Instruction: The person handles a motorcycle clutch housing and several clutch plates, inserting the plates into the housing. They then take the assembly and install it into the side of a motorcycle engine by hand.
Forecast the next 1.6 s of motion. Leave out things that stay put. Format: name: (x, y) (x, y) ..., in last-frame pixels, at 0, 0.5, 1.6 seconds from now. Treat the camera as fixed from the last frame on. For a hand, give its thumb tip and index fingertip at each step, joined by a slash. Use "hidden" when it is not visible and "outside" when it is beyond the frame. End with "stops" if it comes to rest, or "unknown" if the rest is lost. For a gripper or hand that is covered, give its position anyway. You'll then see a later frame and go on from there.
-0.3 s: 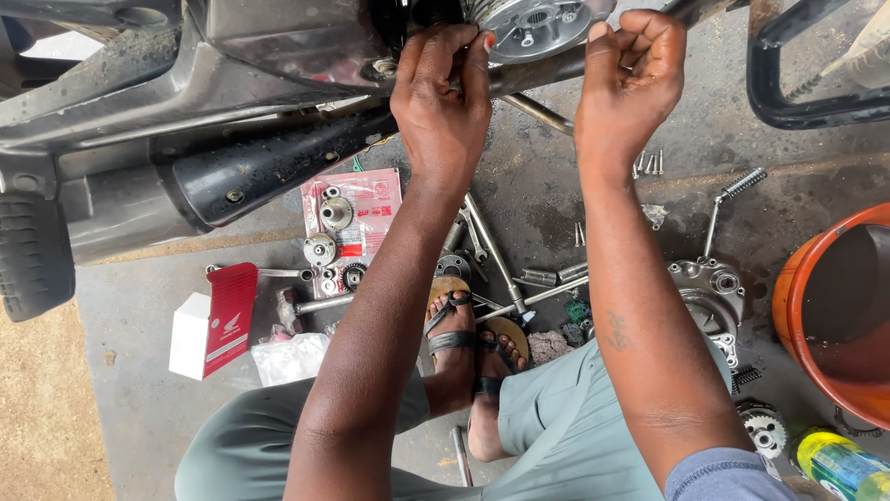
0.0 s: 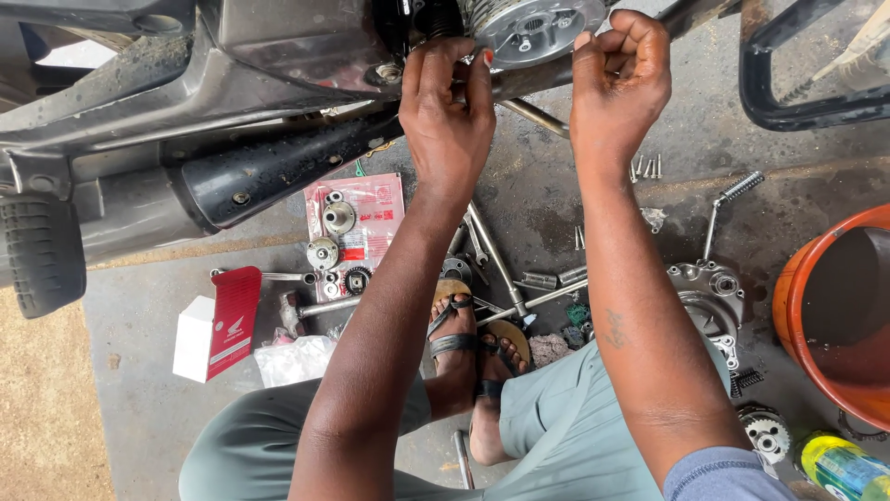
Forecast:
silver clutch assembly: (537, 28) (537, 28) (514, 40)
left hand: (479, 58)/(470, 42) (465, 91)/(454, 75) (426, 90)/(486, 72)
right hand: (584, 41)/(607, 27) (634, 39)/(664, 9) (547, 76)/outside

